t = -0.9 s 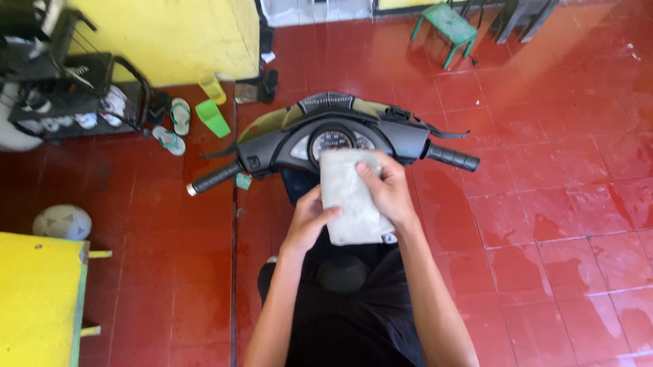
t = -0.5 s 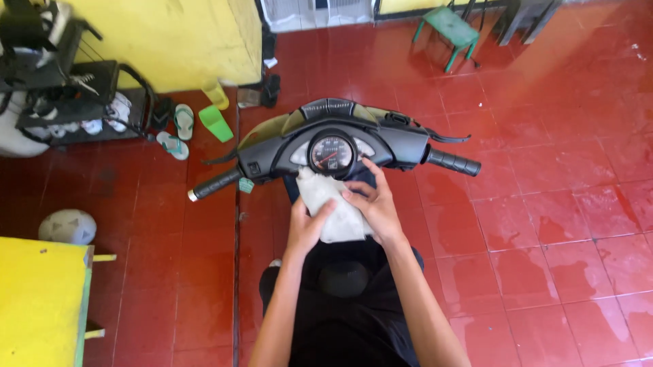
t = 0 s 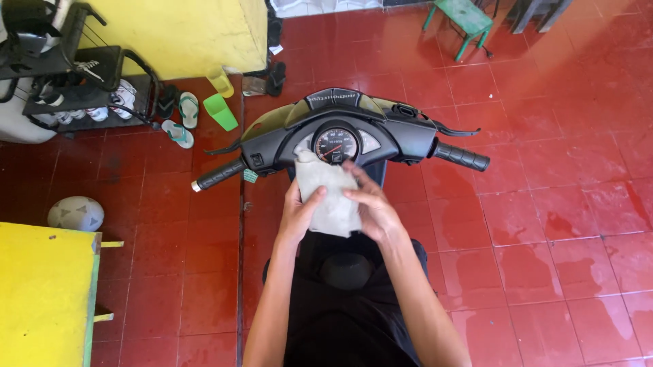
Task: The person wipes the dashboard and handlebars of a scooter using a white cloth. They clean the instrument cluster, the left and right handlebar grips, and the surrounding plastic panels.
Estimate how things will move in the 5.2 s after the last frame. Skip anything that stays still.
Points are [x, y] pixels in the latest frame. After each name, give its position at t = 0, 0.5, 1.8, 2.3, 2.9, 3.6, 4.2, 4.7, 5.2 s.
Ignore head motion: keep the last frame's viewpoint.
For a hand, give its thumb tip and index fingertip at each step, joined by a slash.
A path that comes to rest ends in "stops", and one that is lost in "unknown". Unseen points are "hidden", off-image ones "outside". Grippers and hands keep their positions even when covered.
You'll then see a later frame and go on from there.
white cloth: [328, 197] [357, 135] [354, 177] [347, 191] [238, 157] [324, 187] [307, 63] [346, 101] [375, 94]
left hand: [331, 190]/[322, 185] [294, 146]/[285, 132] [320, 179]/[311, 162] [330, 208]/[334, 184] [258, 166]/[247, 152] [314, 197]/[312, 174] [299, 91]/[300, 69] [348, 104]/[357, 87] [372, 100]/[377, 91]
right hand: [341, 192]/[344, 164] [355, 144]/[356, 127] [362, 156]/[362, 159] [348, 199]/[367, 159] [372, 167]/[375, 144] [351, 159]/[359, 131] [348, 156]/[352, 134] stops

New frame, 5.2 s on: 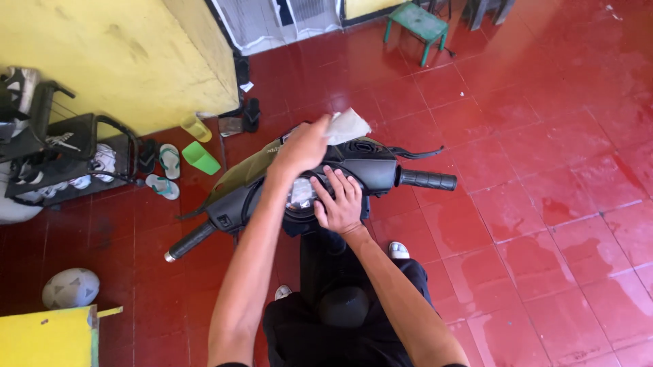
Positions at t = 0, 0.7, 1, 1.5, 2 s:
white cloth: [329, 133] [231, 180] [228, 193] [200, 181] [281, 214]
left hand: [326, 140]/[331, 129] [244, 184]/[238, 166] [234, 207]/[232, 191] [213, 204]/[212, 190] [299, 232]/[300, 201]
right hand: [314, 199]/[310, 177] [312, 201]/[308, 176] [312, 199]/[308, 175] [314, 199]/[310, 176] [327, 232]/[322, 217]

